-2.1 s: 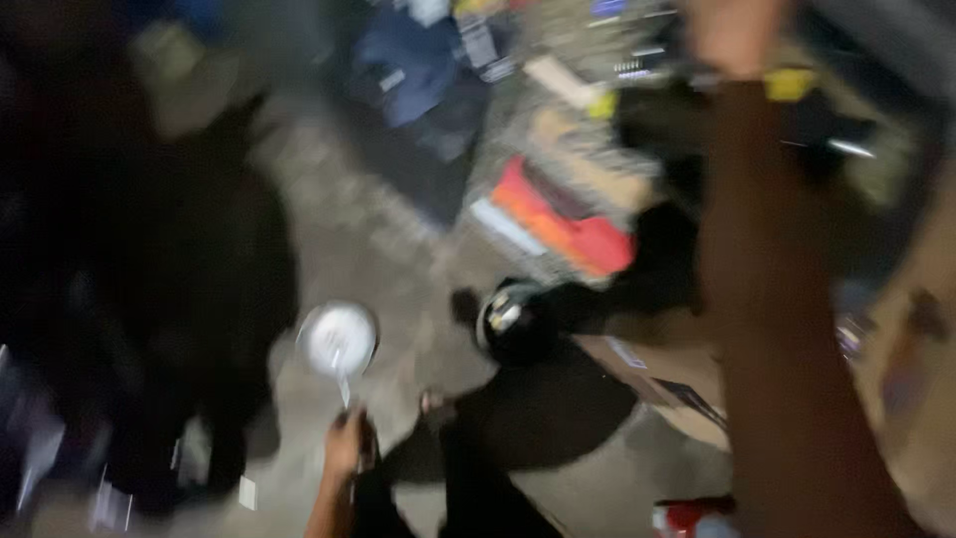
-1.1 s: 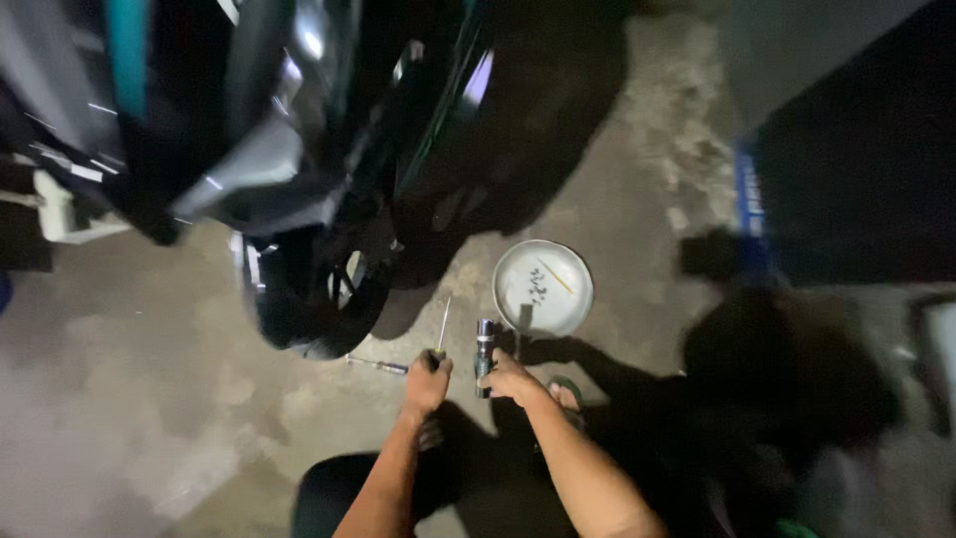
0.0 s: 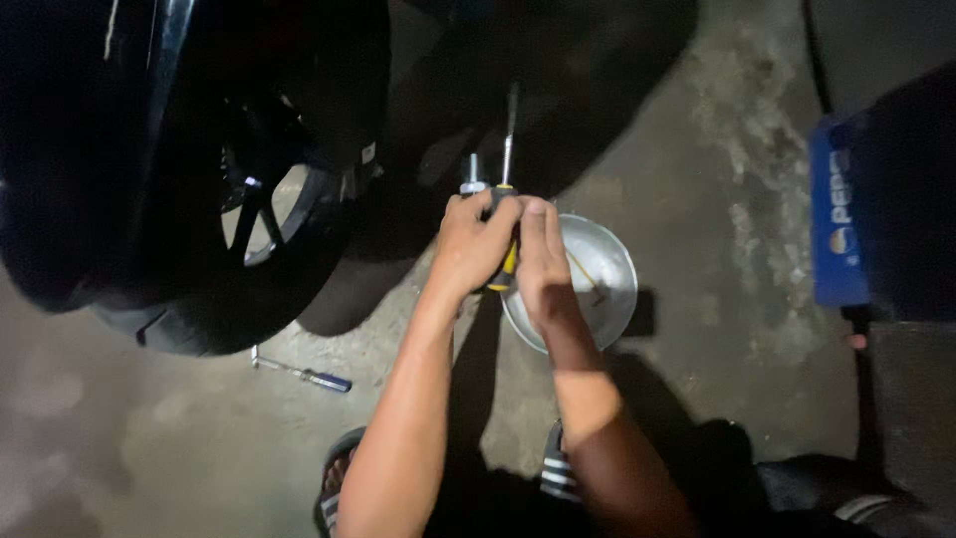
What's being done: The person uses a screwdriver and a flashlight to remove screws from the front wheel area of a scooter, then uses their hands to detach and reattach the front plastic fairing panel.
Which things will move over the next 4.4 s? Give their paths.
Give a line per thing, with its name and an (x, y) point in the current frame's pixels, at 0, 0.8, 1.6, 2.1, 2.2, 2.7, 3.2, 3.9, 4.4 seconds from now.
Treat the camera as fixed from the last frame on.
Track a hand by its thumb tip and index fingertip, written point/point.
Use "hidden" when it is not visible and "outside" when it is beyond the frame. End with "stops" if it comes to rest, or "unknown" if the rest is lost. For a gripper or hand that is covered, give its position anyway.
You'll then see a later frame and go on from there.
black flashlight: (474, 194) (475, 72) (483, 63) (478, 44) (482, 43) (467, 83) stops
yellow and black flathead screwdriver: (505, 209) (541, 73) (553, 55) hidden hidden hidden hidden hidden (528, 36)
left hand: (514, 197)/(514, 205) (484, 86)/(445, 21) (489, 78)/(454, 39) (481, 59)/(461, 20) (481, 58)/(462, 28) (457, 58)/(477, 97) (463, 98)/(483, 144) (458, 64)/(474, 78) (456, 64)/(478, 112)
right hand: (542, 204)/(515, 198) (537, 75)/(536, 61) (552, 25)/(543, 16) (545, 18)/(537, 8) (545, 15)/(537, 5) (538, 6)/outside outside outside outside

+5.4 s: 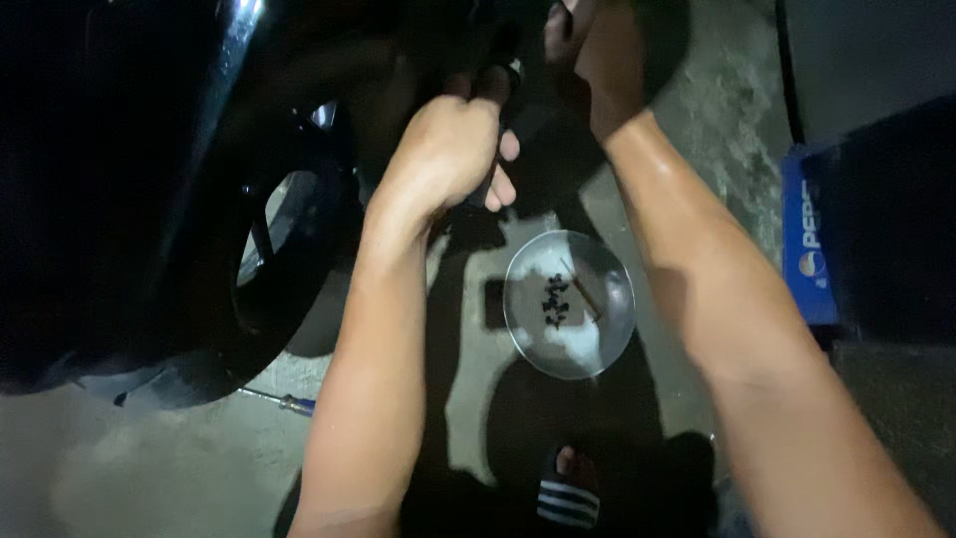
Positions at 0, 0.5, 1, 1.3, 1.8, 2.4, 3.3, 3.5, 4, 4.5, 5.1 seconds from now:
black flashlight: (494, 108) (496, 114) (561, 186) (611, 178) (600, 210) (530, 229) (455, 163) (441, 176) (424, 209) (444, 245) (449, 232)
yellow and black flathead screwdriver: (561, 107) (572, 141) (608, 202) (667, 183) (646, 212) (569, 225) (444, 295) (426, 304) hidden hidden (406, 436)
left hand: (498, 77)/(509, 159) (499, 105)/(499, 153) (482, 47)/(486, 73) (482, 24)/(475, 38) (483, 128)/(478, 102) (495, 190)/(519, 217) (464, 141)/(461, 180) (459, 160)/(456, 201) (437, 201)/(436, 230) (454, 241)/(445, 274) (467, 196)/(467, 242)
right hand: (564, 16)/(561, 15) (564, 105)/(550, 105) (572, 184)/(550, 203) (626, 178)/(588, 189) (609, 216)/(578, 223) (534, 229)/(534, 251) (459, 238)/(461, 219) (426, 307)/(436, 291) (298, 440)/(286, 393) (257, 367)/(241, 349) (418, 296)/(415, 268)

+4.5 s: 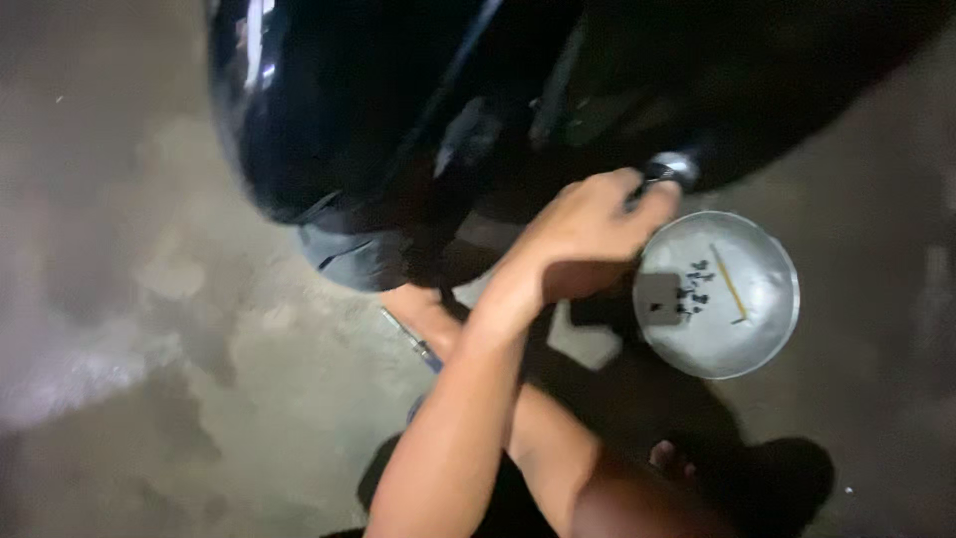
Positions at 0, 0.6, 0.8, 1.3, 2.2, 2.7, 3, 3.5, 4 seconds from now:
black flashlight: (651, 188) (660, 175) (669, 169) (692, 118) (666, 108) (664, 110) (658, 116) (649, 124) (626, 138)
orange-handled screwdriver: hidden (595, 338) (657, 251) (661, 40) (671, 26) (665, 25) (629, 45) (641, 35) (646, 39)
left hand: (673, 182)/(638, 221) (695, 136)/(671, 190) (701, 119)/(681, 169) (709, 92)/(684, 156) (680, 61)/(683, 116) (675, 66)/(681, 144) (664, 76)/(669, 155) (655, 83)/(662, 165) (633, 98)/(644, 167)
right hand: (403, 303)/(392, 285) (567, 255)/(565, 228) (638, 223)/(620, 223) (639, 81)/(632, 80) (653, 44)/(636, 44) (653, 65)/(631, 57) (621, 110)/(597, 110) (611, 94)/(602, 94) (622, 67)/(622, 74)

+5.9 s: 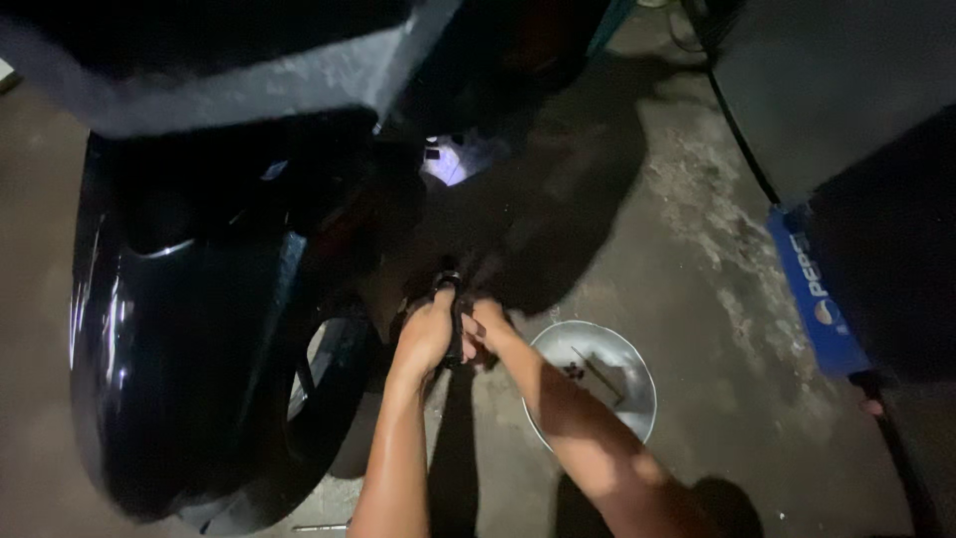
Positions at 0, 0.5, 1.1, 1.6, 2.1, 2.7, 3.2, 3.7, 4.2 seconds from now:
black flashlight: (450, 317) (442, 361) (529, 309) (437, 322) (438, 333) (424, 295) (428, 281) (463, 296) (469, 300)
orange-handled screwdriver: hidden (486, 413) (485, 424) (485, 424) (466, 414) (437, 236) (440, 225) (447, 225) (448, 227)
left hand: (444, 286)/(471, 328) (445, 328)/(439, 337) (426, 194)/(433, 208) (443, 287)/(457, 317) (452, 307)/(438, 317) (440, 293)/(432, 302) (455, 272)/(435, 267) (478, 273)/(481, 273) (488, 271)/(499, 277)
right hand: (460, 294)/(456, 316) (476, 354)/(485, 358) (542, 291)/(528, 313) (473, 339)/(479, 351) (470, 375)/(474, 373) (437, 264)/(424, 238) (436, 237)/(434, 233) (435, 234)/(428, 226) (445, 243)/(435, 224)

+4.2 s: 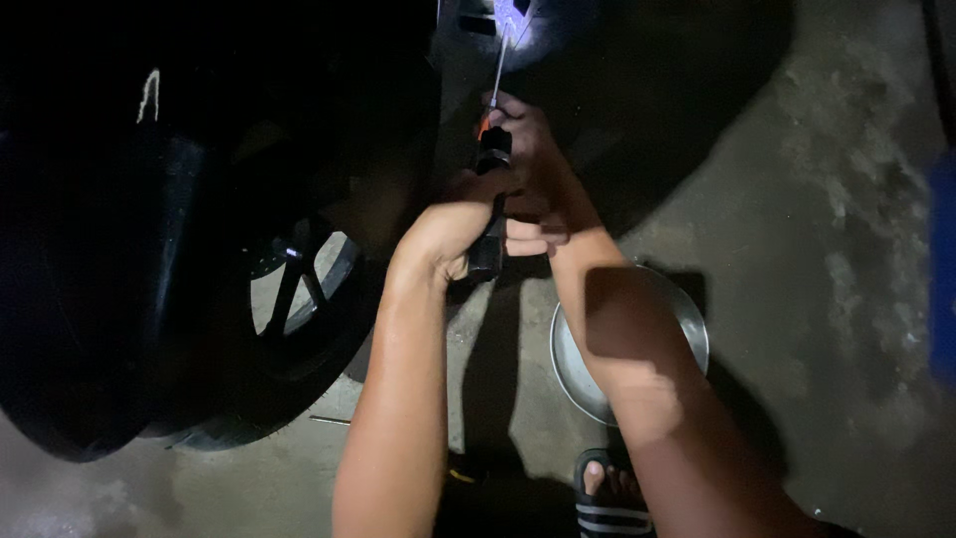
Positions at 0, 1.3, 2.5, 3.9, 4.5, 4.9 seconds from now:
black flashlight: (488, 209) (484, 209) (477, 215) (598, 151) (607, 159) (593, 158)
orange-handled screwdriver: (490, 108) (483, 113) (479, 119) hidden (529, 264) (529, 264)
left hand: (518, 176)/(532, 186) (507, 172)/(534, 180) (487, 187)/(519, 204) (504, 81)/(491, 82) (473, 81)/(475, 93) (501, 73)/(486, 76)
right hand: (488, 127)/(480, 101) (489, 106)/(484, 91) (484, 124)/(470, 138) (616, 141)/(598, 166) (625, 150)/(629, 209) (612, 155)/(609, 198)

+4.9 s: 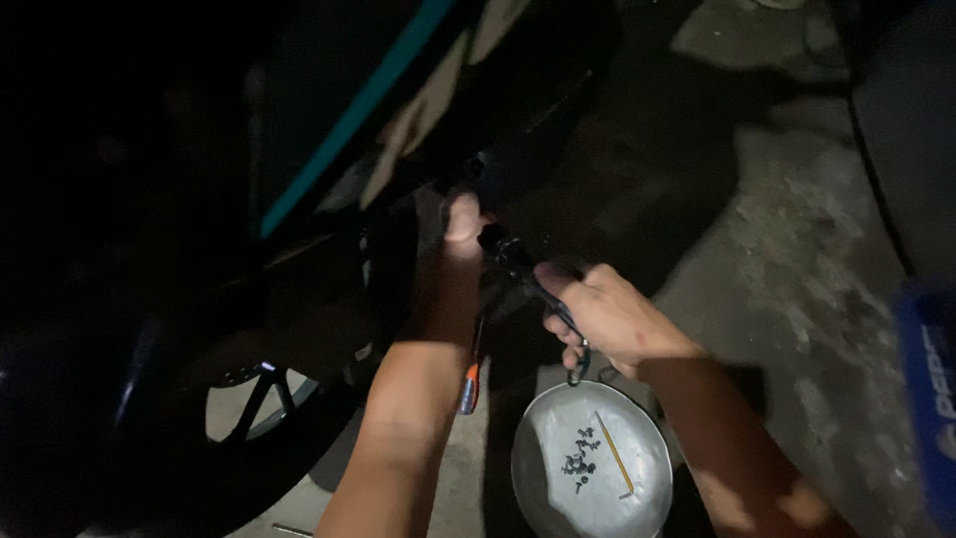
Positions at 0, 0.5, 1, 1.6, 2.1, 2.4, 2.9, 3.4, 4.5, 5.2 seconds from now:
black flashlight: (527, 272) (538, 264) (552, 267) (551, 264) (553, 269) (552, 266) (549, 267) (553, 271) (582, 275) (590, 436)
left hand: (468, 182)/(452, 185) (464, 177)/(451, 173) (467, 175)/(460, 169) (464, 174)/(457, 170) (466, 176)/(459, 170) (463, 177)/(456, 172) (464, 178)/(457, 172) (464, 175)/(456, 168) (514, 339)/(515, 330) (535, 452)/(537, 424)
right hand: (544, 270)/(545, 311) (546, 255)/(560, 310) (559, 253)/(570, 305) (561, 254)/(585, 312) (561, 255)/(578, 310) (560, 253)/(578, 311) (558, 254)/(573, 309) (563, 258)/(567, 297) (582, 308)/(603, 285) (591, 466)/(605, 438)

